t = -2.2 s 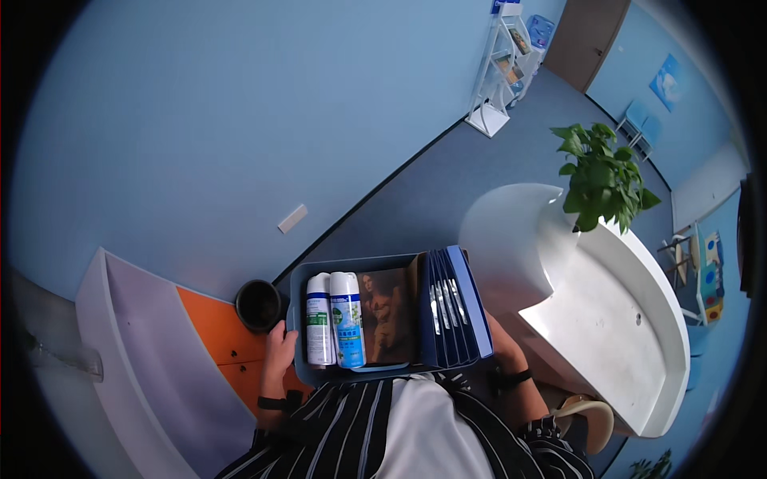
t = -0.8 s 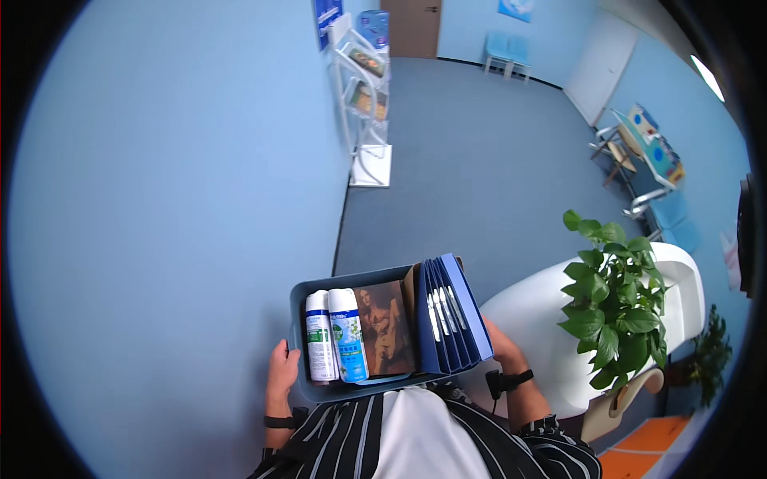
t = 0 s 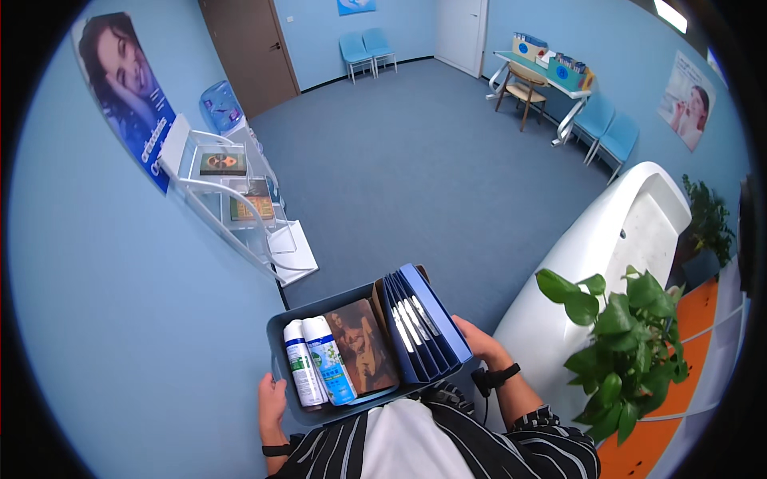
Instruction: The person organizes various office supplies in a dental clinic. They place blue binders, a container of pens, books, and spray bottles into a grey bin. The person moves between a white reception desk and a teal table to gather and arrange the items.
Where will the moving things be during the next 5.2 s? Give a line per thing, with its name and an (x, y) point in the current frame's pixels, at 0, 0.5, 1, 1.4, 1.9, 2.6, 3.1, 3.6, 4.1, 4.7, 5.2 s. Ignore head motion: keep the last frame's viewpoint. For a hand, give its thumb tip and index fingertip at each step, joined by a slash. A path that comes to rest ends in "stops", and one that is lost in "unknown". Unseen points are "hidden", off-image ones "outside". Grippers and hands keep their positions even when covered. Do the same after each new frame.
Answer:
grey bin with binders, books and spray cans: (367, 344) (391, 308) (411, 267) (424, 229) (460, 183) (491, 152) (475, 122) (480, 107) (486, 86) (486, 70) (498, 62)
left hand: (283, 380)/(278, 385) (298, 333)/(292, 337) (318, 278)/(312, 279) (328, 248)/(322, 249) (372, 203)/(368, 203) (424, 154)/(423, 154) (415, 131)/(414, 131) (428, 114)/(429, 115) (442, 91)/(441, 91) (446, 76)/(446, 76) (462, 63)/(461, 64)
right hand: (441, 338)/(443, 331) (461, 325)/(463, 318) (474, 304)/(477, 293) (480, 273)/(483, 266) (507, 228)/(507, 220) (527, 200)/(527, 195) (507, 158)/(506, 155) (511, 135)/(510, 136) (512, 114)/(513, 114) (508, 91)/(509, 91) (517, 83)/(519, 83)

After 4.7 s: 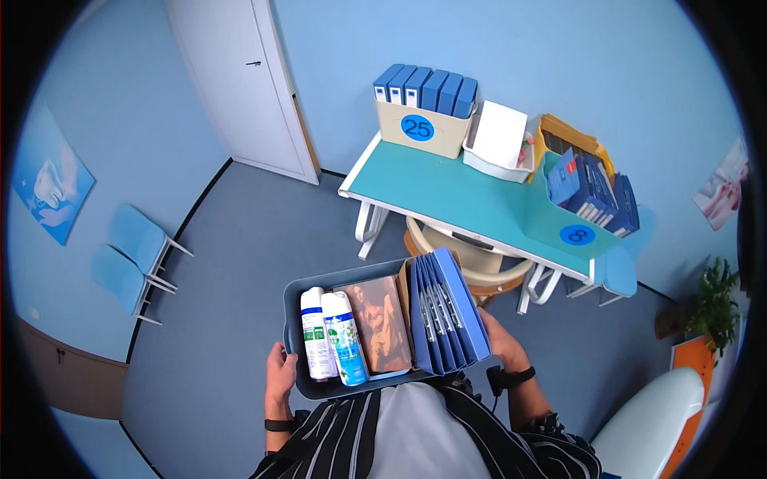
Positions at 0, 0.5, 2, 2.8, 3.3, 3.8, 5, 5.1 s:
grey bin with binders, books and spray cans: (383, 323) (400, 240) (416, 170) stops
left hand: (293, 355)/(294, 349) (309, 255)/(309, 254) (351, 153)/(348, 157) (345, 160)/(338, 158) (371, 180)/(355, 180) (425, 209)/(426, 210) (390, 186)/(385, 200) (394, 183)/(390, 200)
right hand: (462, 339)/(461, 318) (475, 259)/(477, 246) (481, 181)/(474, 182) (521, 265)/(532, 269) (536, 338)/(546, 340) (541, 388)/(550, 388) (533, 304)/(532, 308) (533, 287)/(533, 291)

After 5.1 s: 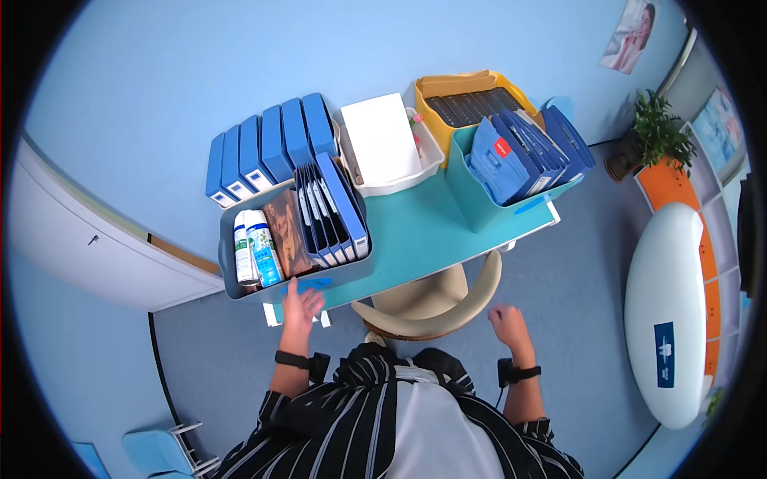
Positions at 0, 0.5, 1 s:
left hand: (292, 279)/(298, 285) (293, 293)/(298, 287) (288, 299)/(296, 294)
right hand: (493, 312)/(493, 310) (416, 220)/(414, 222) (409, 177)/(408, 187)

